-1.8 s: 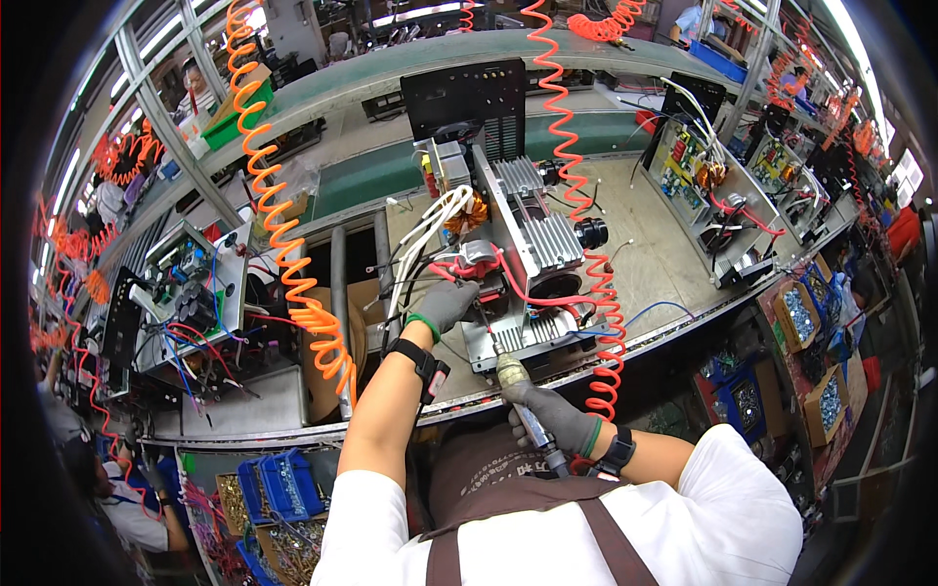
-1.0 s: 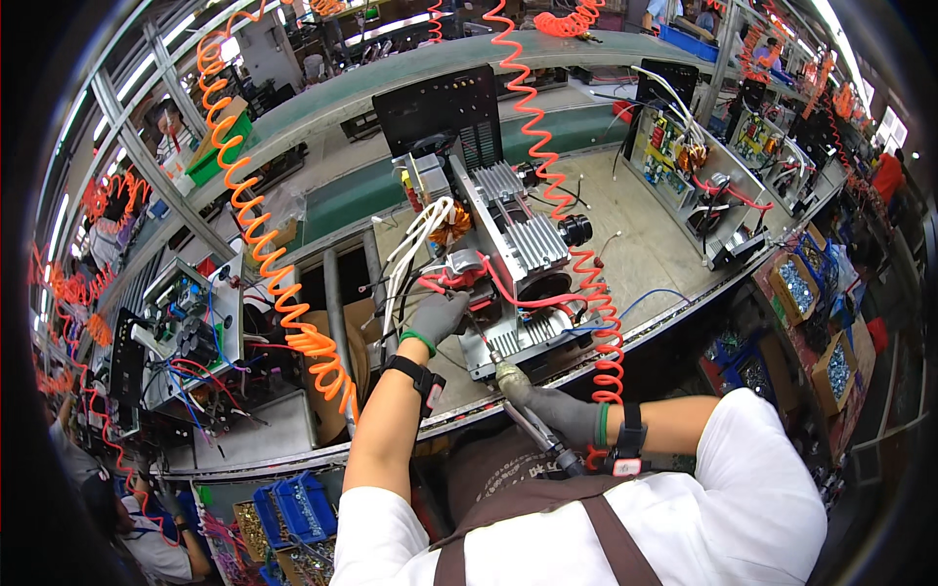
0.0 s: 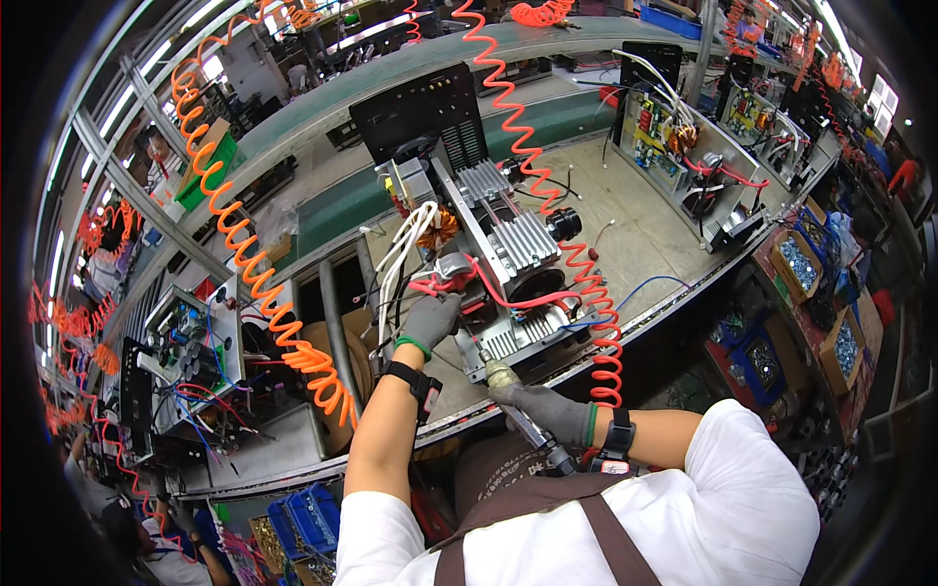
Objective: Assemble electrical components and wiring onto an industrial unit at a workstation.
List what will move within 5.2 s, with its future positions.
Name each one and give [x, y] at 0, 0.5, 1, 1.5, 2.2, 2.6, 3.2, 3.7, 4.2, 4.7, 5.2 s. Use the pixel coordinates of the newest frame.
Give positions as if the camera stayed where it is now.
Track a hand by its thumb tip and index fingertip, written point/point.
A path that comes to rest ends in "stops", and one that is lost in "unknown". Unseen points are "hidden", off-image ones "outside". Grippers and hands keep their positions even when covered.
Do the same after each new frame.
left hand: [453, 305]/[451, 306] [455, 304]/[451, 306] [456, 308]/[453, 308] [453, 317]/[456, 310] [452, 313]/[453, 308] [454, 312]/[453, 309] [457, 303]/[454, 308] [454, 300]/[452, 309] [465, 314]/[463, 318] [466, 321]/[467, 317] [498, 348]/[500, 326]
right hand: [494, 390]/[506, 415] [493, 389]/[504, 415] [507, 374]/[509, 407] [516, 380]/[515, 407] [500, 394]/[511, 411] [509, 376]/[510, 412] [508, 389]/[513, 413] [499, 397]/[509, 411] [504, 397]/[515, 412] stops

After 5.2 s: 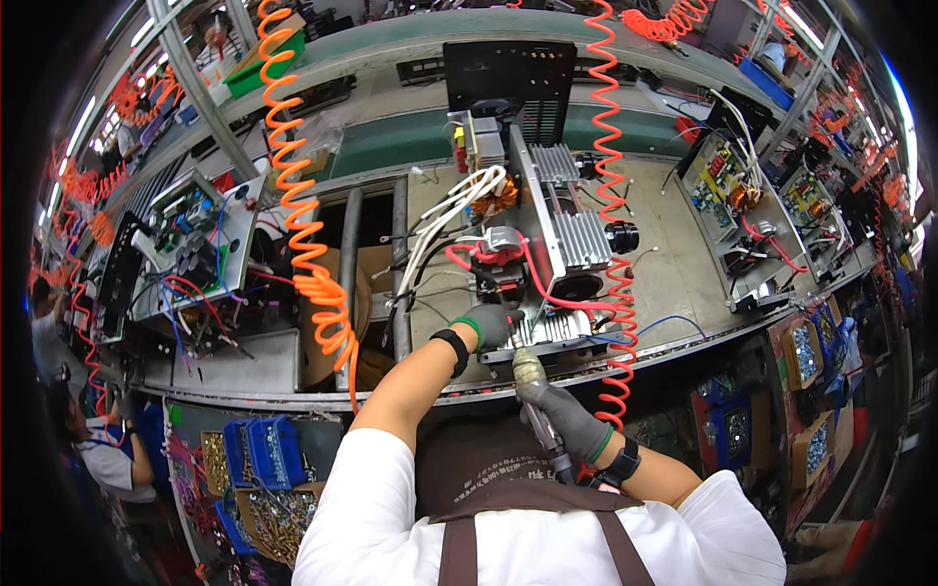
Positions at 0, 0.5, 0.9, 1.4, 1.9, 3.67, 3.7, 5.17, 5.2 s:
left hand: [511, 333]/[519, 312] [507, 331]/[507, 328] [517, 315]/[517, 313] [461, 377]/[457, 370] [273, 445]/[271, 444] [471, 286]/[470, 279] [473, 287]/[471, 280] [492, 276]/[482, 284] [492, 278]/[482, 287]
right hand: [522, 387]/[526, 412] [525, 385]/[526, 408] [538, 384]/[531, 398] [555, 361]/[538, 392] [549, 361]/[535, 392] [526, 376]/[516, 405] [526, 376]/[516, 405] [505, 390]/[503, 400] [506, 389]/[503, 399]

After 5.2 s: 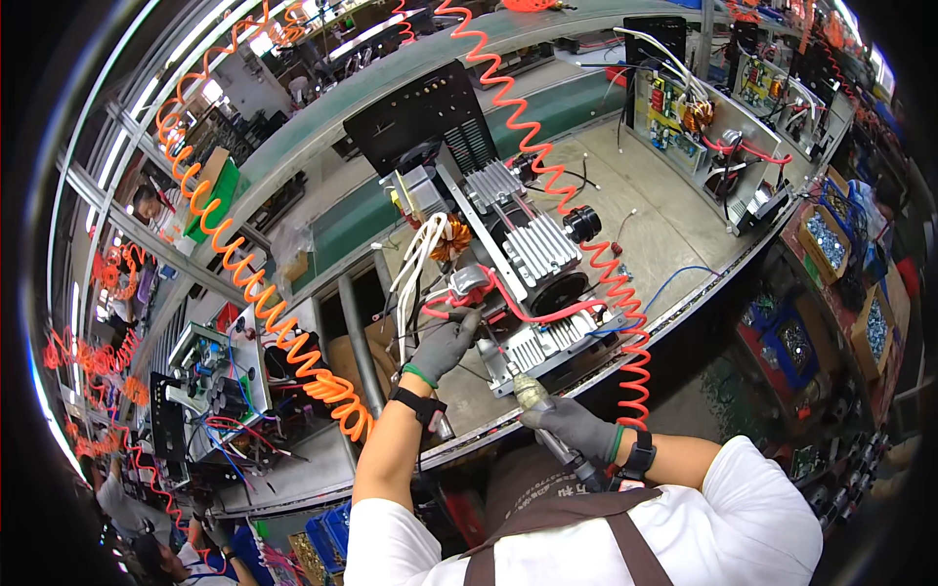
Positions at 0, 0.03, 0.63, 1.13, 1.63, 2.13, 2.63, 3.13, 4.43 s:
left hand: [476, 315]/[475, 324] [477, 317]/[476, 326] [476, 323]/[480, 322] [469, 333]/[475, 315] [474, 326]/[479, 318] [476, 312]/[472, 322] [474, 311]/[475, 316] [474, 317]/[474, 313] [474, 302]/[482, 316]

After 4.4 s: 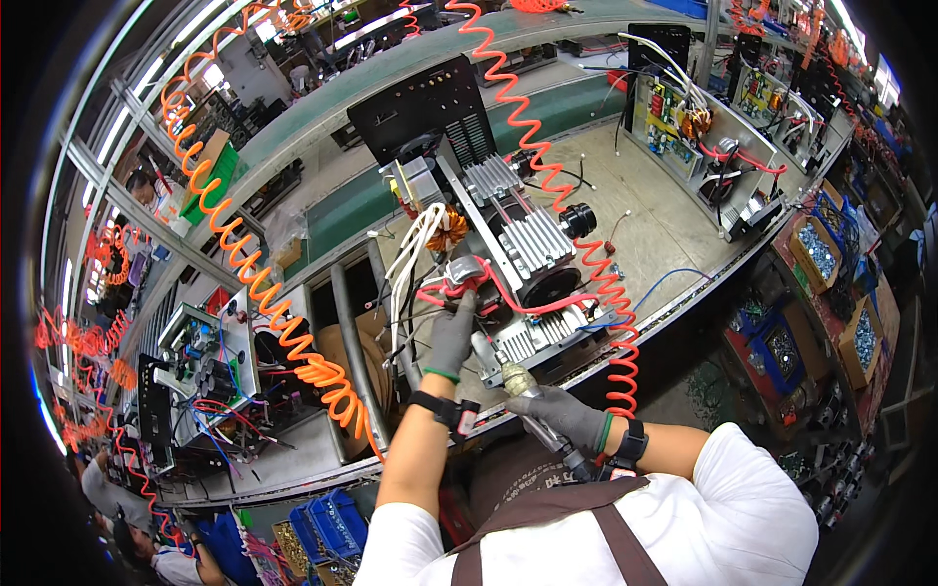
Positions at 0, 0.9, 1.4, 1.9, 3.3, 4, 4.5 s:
pneumatic screwdriver: [535, 413] [534, 412] [528, 411] [543, 414] [757, 207] [611, 155] [623, 176]
left hand: [468, 293]/[474, 308] [475, 292]/[478, 306] [477, 291]/[480, 302] [475, 306]/[469, 301] [391, 314]/[401, 305] [401, 364]/[412, 355] [416, 318]/[406, 325]
right hand: [510, 404]/[515, 414] [511, 400]/[514, 409] [514, 399]/[520, 410] [532, 404]/[537, 413] [774, 233]/[766, 201] [625, 163]/[613, 157] [624, 175]/[616, 177]

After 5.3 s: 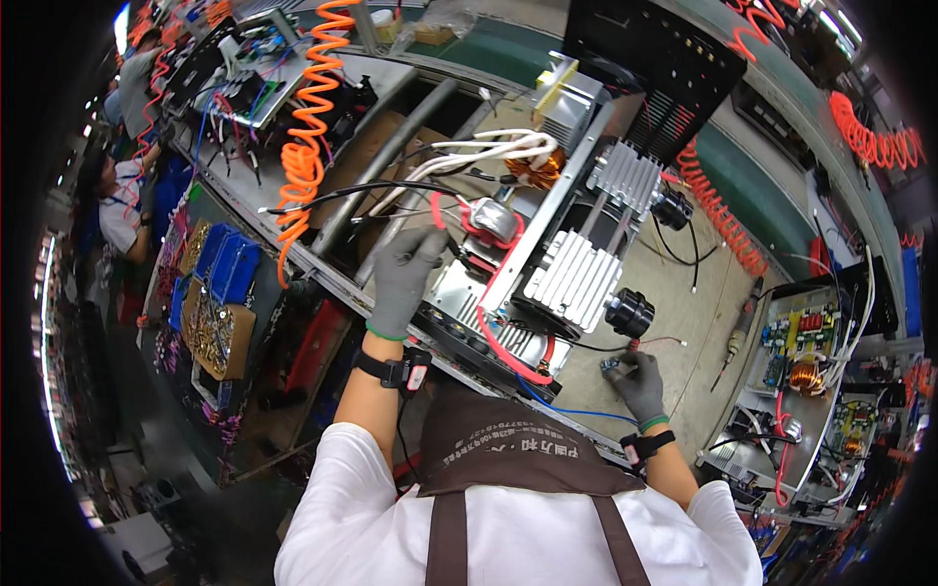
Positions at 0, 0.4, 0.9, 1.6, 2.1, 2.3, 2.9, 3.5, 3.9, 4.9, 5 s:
left hand: [442, 237]/[442, 230] [481, 238]/[473, 235] [474, 239]/[469, 247] [465, 222]/[461, 223] [453, 241]/[447, 231] [406, 206]/[405, 202] [481, 271]/[492, 251] [435, 212]/[419, 197] [417, 241]/[394, 198] [485, 259]/[481, 249] [463, 283]/[460, 267]
right hand: [613, 368]/[628, 357] [605, 368]/[624, 360] [575, 343]/[583, 339] [582, 335]/[590, 331] [623, 357]/[626, 354] [624, 362]/[627, 359] [618, 368]/[620, 366] [618, 370]/[622, 364] [601, 402]/[593, 391] [559, 393]/[546, 388] [558, 406]/[544, 397]

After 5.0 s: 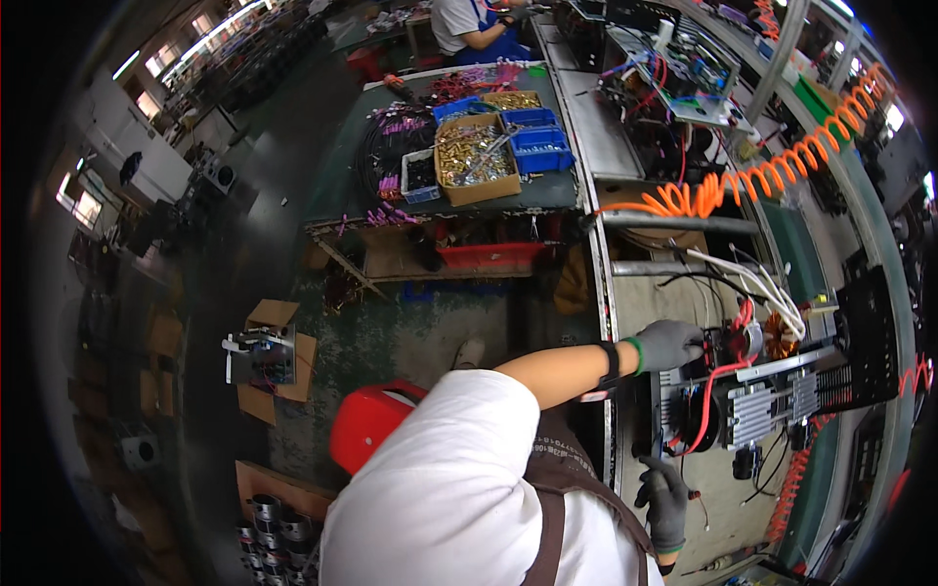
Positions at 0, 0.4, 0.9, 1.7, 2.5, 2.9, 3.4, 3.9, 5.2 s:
black cable with pink-sleeved ring terminal: hidden hidden hidden [422, 110] [539, 274] [543, 349] [573, 352] [590, 350] [614, 502]
left hand: [694, 349]/[694, 339] [431, 208]/[428, 204] [348, 209]/[344, 216] [425, 113]/[428, 113] [520, 207]/[524, 223] [556, 242]/[557, 263] [609, 364]/[576, 381] [613, 355]/[564, 389] [724, 347]/[710, 341]
right hand: [655, 475]/[649, 462] [640, 445]/[633, 442] [507, 295]/[507, 292] [529, 291]/[537, 284] [574, 328]/[577, 312] [569, 506]/[571, 499] [643, 355]/[662, 338] [656, 336]/[651, 326] [647, 446]/[663, 433]

